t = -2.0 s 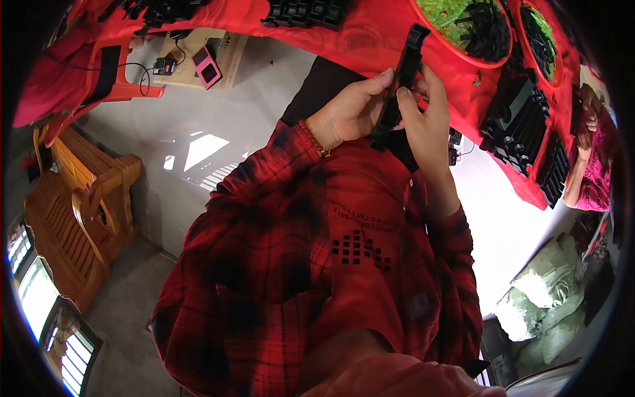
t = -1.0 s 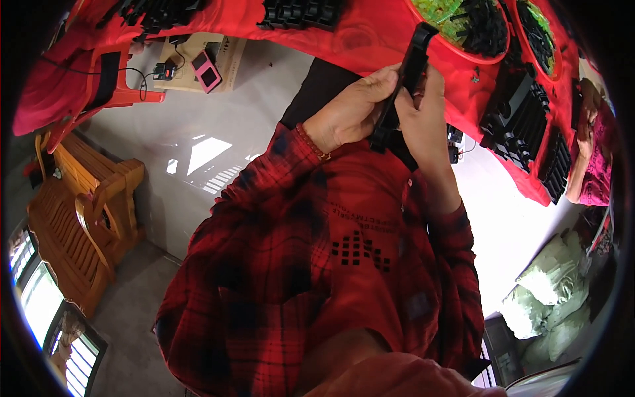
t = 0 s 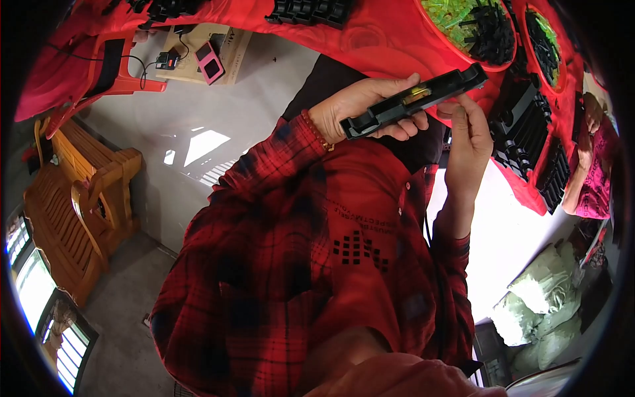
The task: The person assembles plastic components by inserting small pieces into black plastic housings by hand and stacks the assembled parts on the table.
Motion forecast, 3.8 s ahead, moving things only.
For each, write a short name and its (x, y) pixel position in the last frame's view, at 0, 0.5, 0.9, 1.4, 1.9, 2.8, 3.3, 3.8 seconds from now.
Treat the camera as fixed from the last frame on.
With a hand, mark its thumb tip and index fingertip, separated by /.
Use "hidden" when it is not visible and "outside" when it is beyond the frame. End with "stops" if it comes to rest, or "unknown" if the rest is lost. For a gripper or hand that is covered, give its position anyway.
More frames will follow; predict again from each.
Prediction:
long black plastic housing: (415, 100) (412, 99) (415, 100) (404, 93) (395, 87) (399, 90) stops
small black plastic strip: hidden hidden hidden hidden hidden hidden (505, 26) (490, 31)
left hand: (405, 68)/(423, 111) (403, 69)/(426, 103) (405, 68)/(428, 95) (395, 68)/(413, 89) (393, 68)/(406, 65) (389, 67)/(408, 88) stops
right hand: (460, 109)/(454, 93) (462, 117)/(469, 90) (463, 116)/(465, 93) (414, 103)/(413, 93) (397, 112)/(399, 94) (490, 23)/(496, 18) (517, 27)/(511, 20) (510, 40)/(495, 29)

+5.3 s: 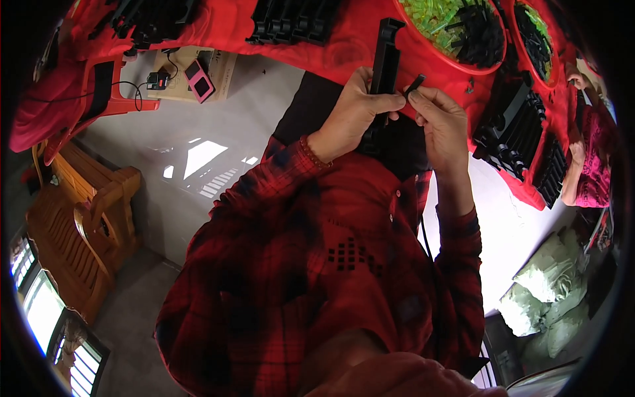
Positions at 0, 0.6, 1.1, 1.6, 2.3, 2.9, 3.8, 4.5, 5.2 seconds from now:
long black plastic housing: (383, 84) (387, 88) (381, 101) (382, 106) (385, 109) (386, 107) stops
small black plastic strip: (414, 85) (407, 97) (416, 83) (387, 100) (385, 105) (384, 105) (384, 104) (394, 95) (395, 95)
left hand: (402, 99)/(389, 82) (400, 109)/(388, 87) (366, 66)/(404, 102) (368, 70)/(402, 100) (369, 74)/(401, 107) (379, 119)/(391, 111) (378, 115)/(381, 109) (388, 104)/(385, 109) (389, 104)/(391, 107)
right hand: (415, 94)/(410, 89) (420, 88)/(419, 88) (433, 76)/(431, 72) (396, 84)/(399, 87) (392, 94)/(397, 96) (392, 92)/(399, 93) (394, 87)/(400, 91) (420, 88)/(423, 81) (397, 101)/(410, 80)

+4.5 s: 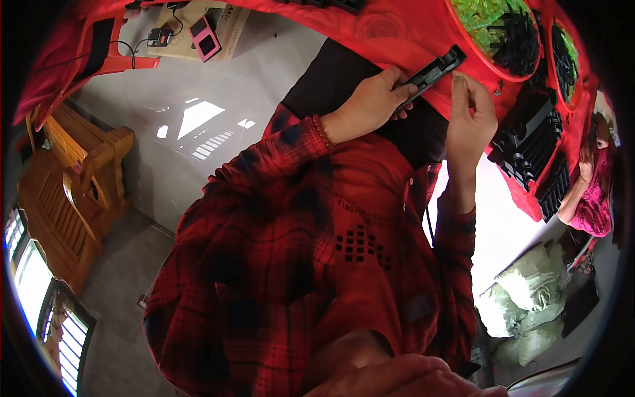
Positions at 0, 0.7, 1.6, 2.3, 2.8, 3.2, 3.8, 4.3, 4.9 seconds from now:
long black plastic housing: (413, 87) (414, 88) (413, 88) (412, 87) (418, 98) (425, 97) (423, 98) (413, 90) (412, 88)
small black plastic strip: (421, 80) (421, 81) (421, 81) (421, 80) (427, 93) (433, 93) (432, 95) hidden hidden
left hand: (413, 89)/(408, 93) (414, 89)/(414, 92) (418, 85)/(413, 92) (417, 85)/(407, 95) (424, 95)/(410, 105) (423, 102)/(415, 105) (418, 101)/(415, 102) (409, 96)/(405, 95) (411, 92)/(406, 92)
right hand: (452, 80)/(455, 73) (424, 87)/(439, 69) (417, 88)/(432, 78) (413, 92)/(429, 81) (414, 105)/(435, 93) (429, 103)/(448, 89) (454, 93)/(458, 84) (431, 99)/(438, 91) (424, 94)/(426, 88)

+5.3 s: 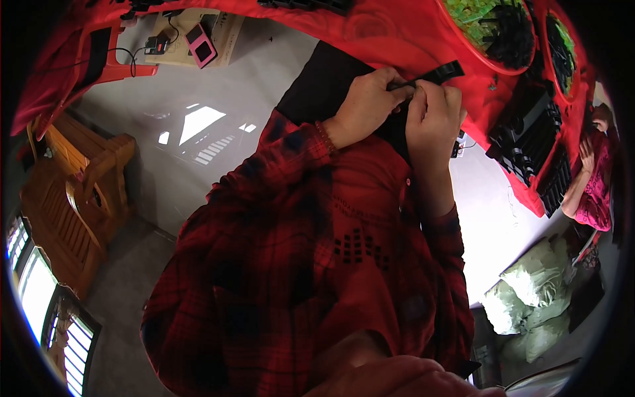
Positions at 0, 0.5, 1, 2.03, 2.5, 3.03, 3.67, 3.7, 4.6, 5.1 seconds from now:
long black plastic housing: (406, 85) (405, 86) (410, 93) (420, 99) (420, 101) (414, 103) (418, 102) (418, 101) (421, 66) (421, 67)
small black plastic strip: hidden hidden (417, 89) (429, 97) (428, 100) (421, 100) hidden hidden hidden hidden
left hand: (408, 91)/(404, 92) (407, 92)/(400, 91) (410, 96)/(413, 96) (419, 102)/(417, 106) (421, 105)/(419, 107) (421, 102)/(412, 106) (405, 74)/(422, 83) (405, 75)/(422, 83) (419, 55)/(419, 43) (427, 67)/(426, 50)
right hand: (417, 93)/(419, 84) (422, 107)/(417, 90) (456, 86)/(479, 75) (446, 92)/(474, 76) (438, 96)/(473, 77) (434, 97)/(469, 80) (459, 87)/(479, 78) (460, 87)/(479, 78) (445, 104)/(455, 103) (411, 114)/(414, 94)

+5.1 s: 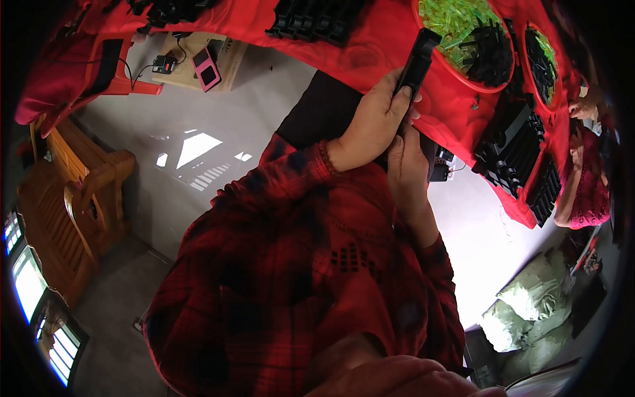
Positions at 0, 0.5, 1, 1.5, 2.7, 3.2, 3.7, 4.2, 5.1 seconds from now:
long black plastic housing: (407, 91) (416, 103) (418, 109) (417, 116) (411, 117) (412, 116) (407, 121) (407, 123) (399, 87)
left hand: (411, 91)/(411, 76) (416, 105)/(420, 87) (419, 113)/(419, 106) (420, 122)/(420, 113) (415, 119)/(409, 122) (411, 122)/(417, 114) (409, 120)/(423, 118) (407, 96)/(422, 117) (387, 100)/(393, 79)
right hand: (399, 135)/(401, 117) (479, 91)/(473, 69) (474, 100)/(463, 75) (476, 99)/(467, 86) (460, 107)/(463, 90) (472, 95)/(460, 86) (474, 91)/(459, 90) (472, 90)/(455, 90) (459, 47)/(462, 41)

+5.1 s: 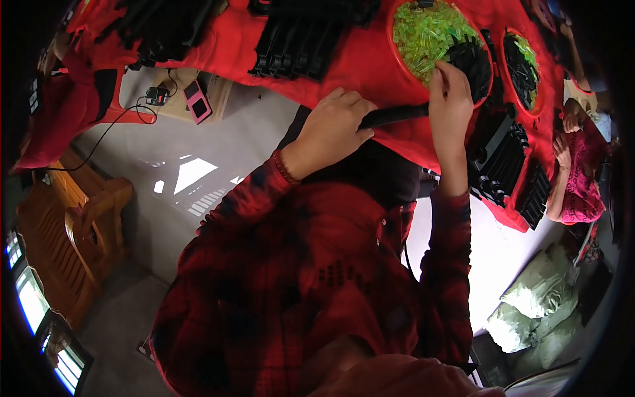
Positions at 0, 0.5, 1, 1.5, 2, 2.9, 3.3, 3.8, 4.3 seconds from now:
long black plastic housing: (379, 117) (383, 112) (383, 112) (390, 113) (392, 113) (393, 113) (390, 113) (362, 118) (380, 117)
small translucent yellow-green vial: hidden hidden hidden (409, 112) (404, 114) (402, 113) (422, 112) (419, 121) (430, 126)
left hand: (368, 130)/(373, 110) (374, 123)/(379, 103) (376, 125)/(382, 100) (383, 110)/(380, 97) (386, 110)/(380, 99) (387, 110)/(381, 101) (380, 110)/(378, 102) (349, 129)/(374, 98) (366, 108)/(387, 88)
right hand: (436, 71)/(439, 64) (390, 40)/(400, 37) (420, 74)/(423, 67) (416, 117)/(415, 108) (412, 118)/(410, 111) (416, 118)/(407, 110) (428, 117)/(429, 110) (423, 127)/(425, 117) (434, 131)/(436, 122)

